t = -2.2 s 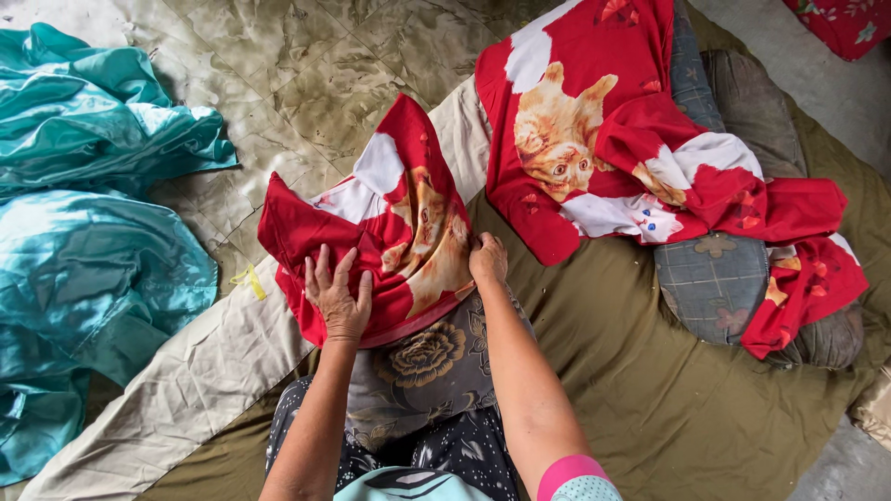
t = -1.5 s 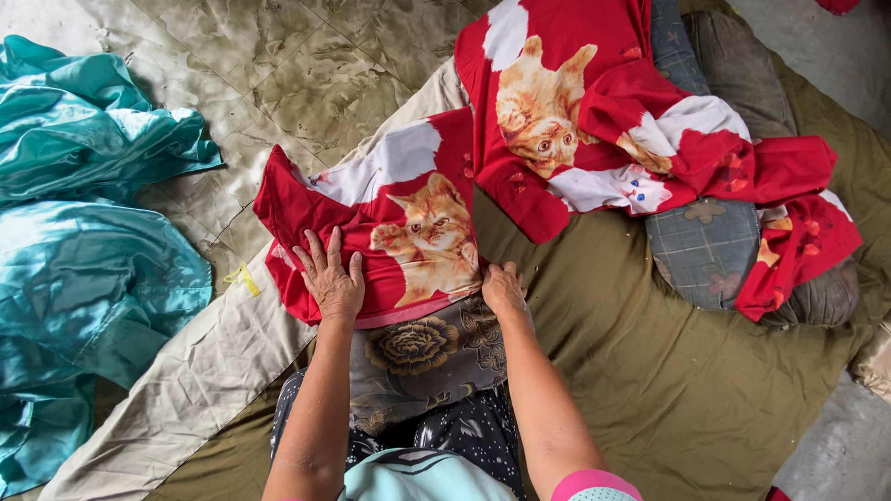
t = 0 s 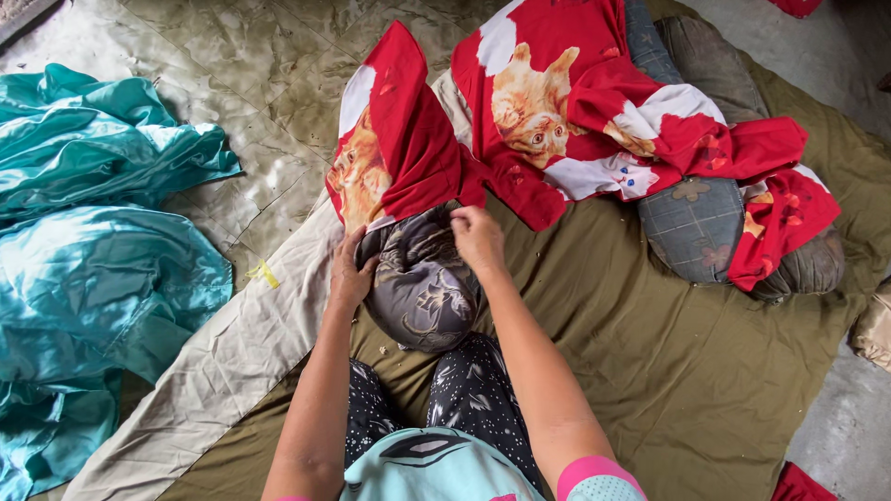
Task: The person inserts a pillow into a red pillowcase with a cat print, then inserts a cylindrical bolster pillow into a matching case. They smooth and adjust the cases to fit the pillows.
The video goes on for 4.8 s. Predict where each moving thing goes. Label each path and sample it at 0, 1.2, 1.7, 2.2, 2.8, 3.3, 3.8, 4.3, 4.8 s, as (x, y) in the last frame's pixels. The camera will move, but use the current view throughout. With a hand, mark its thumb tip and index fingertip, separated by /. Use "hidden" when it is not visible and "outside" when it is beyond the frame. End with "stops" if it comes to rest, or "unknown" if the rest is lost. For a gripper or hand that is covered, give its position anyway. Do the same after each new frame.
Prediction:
red cat-print pillowcase: (397, 146) (390, 173) (375, 194) (327, 217) (333, 232) (332, 245) (336, 274) (335, 267) (342, 269)
dark floral pillow: (420, 278) (412, 312) (393, 327) (366, 341) (351, 356) (344, 369) (291, 403) hidden hidden
left hand: (379, 260)/(361, 228) (389, 255)/(379, 255) (357, 279)/(342, 261) (344, 281)/(317, 258) (305, 277)/(310, 277) (294, 293)/(310, 301) (282, 331)/(289, 352) (301, 295)/(282, 288) (331, 267)/(323, 269)
right hand: (454, 224)/(456, 215) (430, 274)/(441, 265) (439, 287)/(447, 281) (429, 233)/(453, 223) (386, 308)/(383, 315) (409, 255)/(401, 249) (395, 341)/(405, 334) (411, 251)/(424, 240) (419, 228)/(422, 231)

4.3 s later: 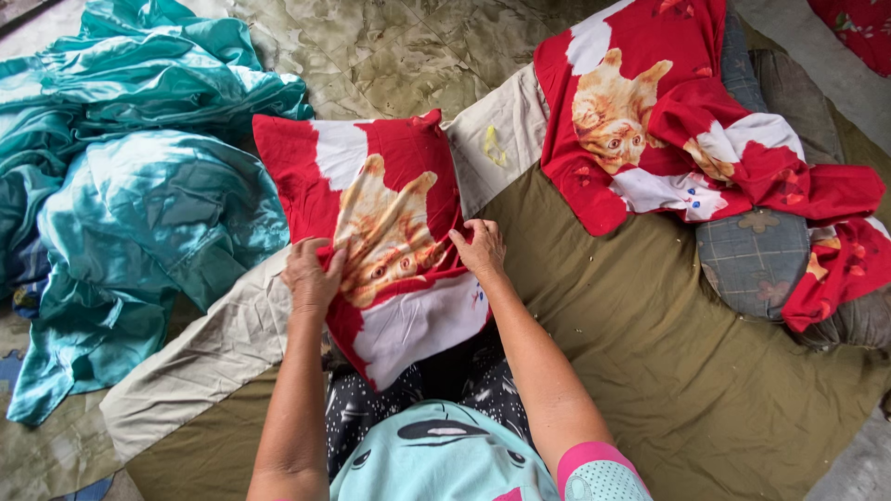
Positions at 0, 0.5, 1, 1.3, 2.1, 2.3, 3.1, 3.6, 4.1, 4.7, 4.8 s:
red cat-print pillowcase: (379, 234) (383, 239) (381, 238) (381, 238) (388, 241) (394, 241) (400, 243) (411, 253) (404, 234) (474, 163) (490, 163)
dark floral pillow: hidden hidden hidden hidden hidden hidden (329, 363) (347, 362) (394, 329) (455, 285) (464, 286)
left hand: (343, 253)/(326, 243) (375, 233)/(367, 234) (353, 224)/(354, 237) (355, 237)/(352, 244) (331, 271)/(307, 267) (334, 280)/(320, 279) (335, 296)/(339, 302) (355, 307)/(359, 306) (328, 254)/(330, 242) (448, 229)/(451, 210) (431, 221)/(430, 204)
right hand: (452, 234)/(466, 228) (461, 216)/(463, 220) (445, 219)/(456, 218) (456, 242)/(458, 244) (417, 250)/(425, 238) (419, 257)/(424, 254) (401, 284)/(407, 279) (384, 267)/(396, 222) (419, 199)/(419, 200) (560, 216)/(537, 222) (555, 214)/(540, 215)

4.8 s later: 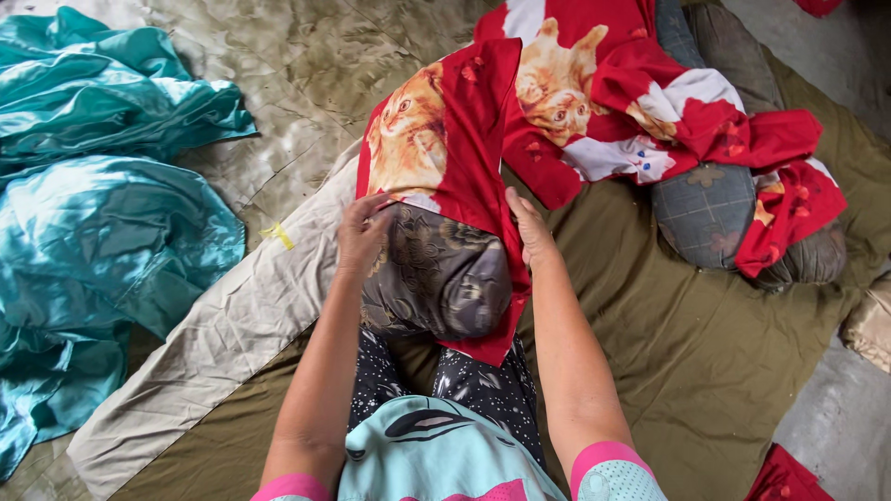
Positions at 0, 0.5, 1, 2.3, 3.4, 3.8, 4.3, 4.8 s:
red cat-print pillowcase: (443, 150) (479, 159) (480, 175) (479, 185) (374, 142) (374, 148) (367, 141) (432, 266)
dark floral pillow: (434, 276) (456, 278) (453, 292) (450, 303) (455, 215) (458, 229) (467, 187) (447, 167)
left hand: (392, 216)/(389, 199) (416, 230)/(409, 215) (419, 236)/(409, 234) (402, 243)/(397, 240) (371, 196)/(359, 190) (392, 181)/(363, 149) (357, 150)/(347, 153) (361, 203)/(361, 202)
right hand: (514, 193)/(500, 195) (503, 227)/(513, 215) (512, 236)/(513, 237) (521, 258)/(534, 248) (513, 194)/(534, 186) (493, 234)/(485, 245) (499, 183)/(505, 177) (462, 148)/(462, 102)

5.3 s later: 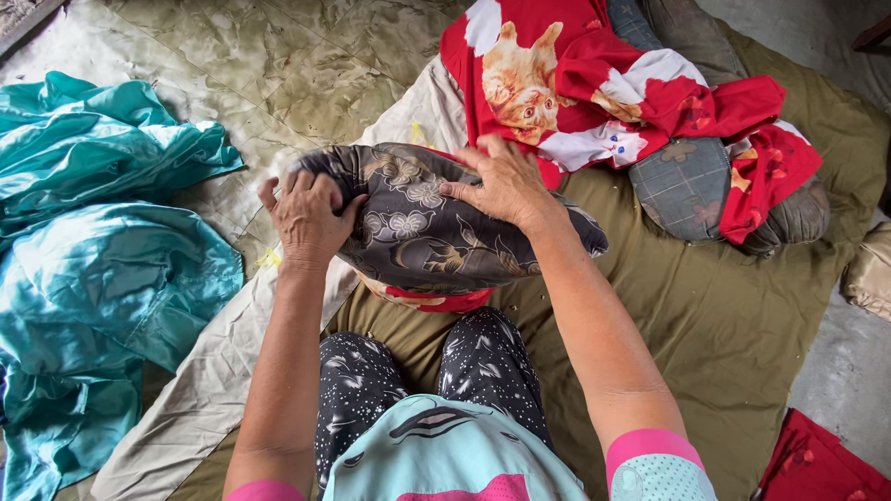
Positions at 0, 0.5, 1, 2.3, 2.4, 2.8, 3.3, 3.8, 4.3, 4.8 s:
red cat-print pillowcase: (429, 295) (410, 165) (430, 161) (504, 148) (506, 149) (503, 149) (463, 142) (449, 137) (425, 149) (422, 134)
dark floral pillow: (439, 223) (441, 245) (437, 246) (476, 240) (479, 241) (477, 245) (504, 245) (501, 230) (485, 229) (441, 214)
left hand: (363, 200)/(334, 205) (408, 200)/(397, 196) (415, 202)/(400, 203) (424, 190)/(402, 166) (420, 185)/(399, 164) (411, 228)/(397, 198) (407, 151)/(393, 145) (413, 190)/(387, 174) (371, 177)/(364, 178) (357, 170)/(351, 154)
right hand: (441, 195)/(448, 172) (451, 192)/(465, 191) (469, 142)/(470, 147) (425, 144)/(434, 130) (423, 137)/(432, 131) (410, 127)/(418, 139) (412, 214)/(420, 183) (449, 171)/(442, 166) (444, 198)/(451, 174) (467, 181)/(492, 143)

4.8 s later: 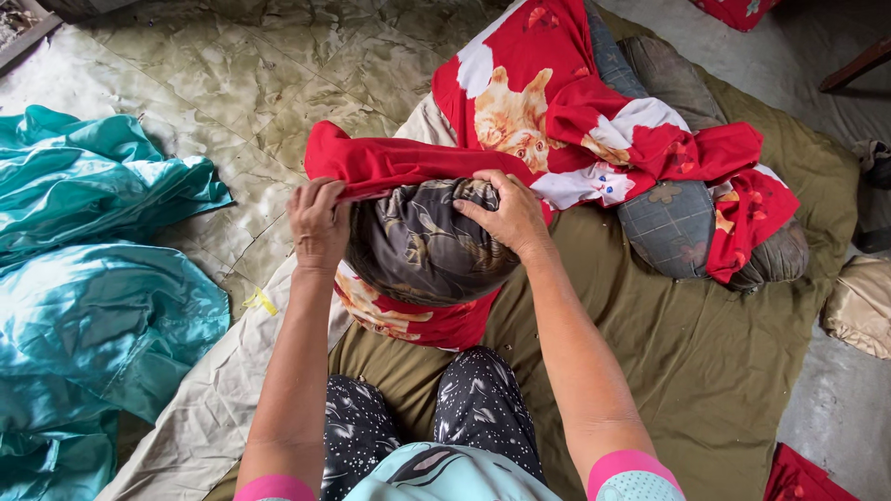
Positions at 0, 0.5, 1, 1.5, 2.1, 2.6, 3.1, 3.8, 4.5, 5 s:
red cat-print pillowcase: (411, 167) (399, 163) (391, 164) (399, 178) (414, 168) (429, 179) (438, 170) (438, 203) (426, 263) (433, 270)
dark floral pillow: (429, 244) (399, 246) (384, 247) (389, 258) (397, 237) (407, 230) (414, 199) (448, 135) (426, 193) (427, 207)
left hand: (345, 201)/(341, 185) (353, 193)/(349, 188) (355, 231)/(327, 205) (377, 242)/(352, 213) (374, 180)/(372, 177) (349, 206)/(353, 198) (363, 203)/(336, 191) (344, 243)/(340, 247) (357, 227)/(344, 213) (386, 229)/(363, 195)
right hand: (455, 212)/(478, 176) (420, 244)/(427, 194) (402, 242)/(404, 206) (398, 213)/(405, 199) (415, 213)/(426, 205) (459, 208)/(459, 210) (477, 204)/(478, 200) (480, 243)/(490, 241) (454, 210)/(462, 194) (436, 186)/(440, 186)

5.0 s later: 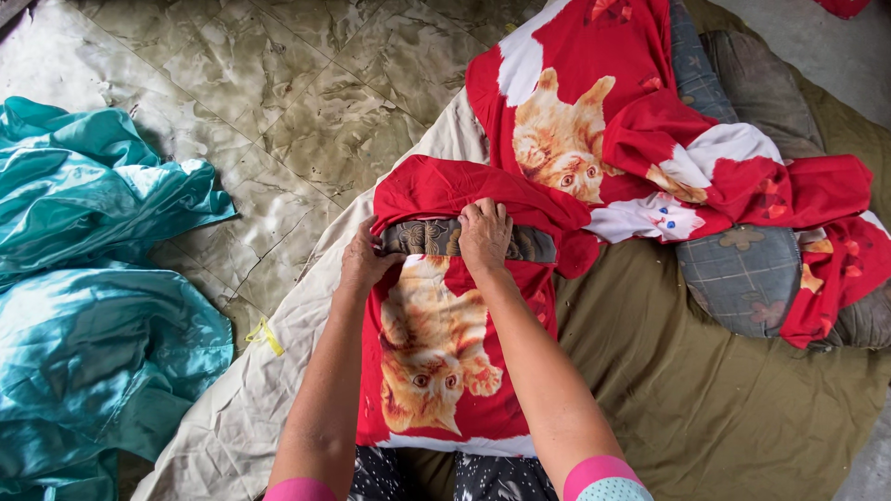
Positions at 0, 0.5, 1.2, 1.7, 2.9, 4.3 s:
red cat-print pillowcase: (452, 313) (461, 318) (461, 314) (464, 317) (447, 310) (426, 285)
dark floral pillow: (448, 239) (512, 267) (520, 264) (457, 260) hidden hidden
left hand: (401, 260)/(376, 220) (407, 251)/(391, 246) (411, 252)/(409, 233) (384, 247)/(386, 220) (307, 294)/(306, 292) (289, 299)/(310, 286)
right hand: (460, 218)/(465, 217) (436, 273)/(452, 257) (447, 256)/(451, 243) (532, 249)/(532, 224) (540, 273)/(546, 259) (376, 384)/(388, 351)

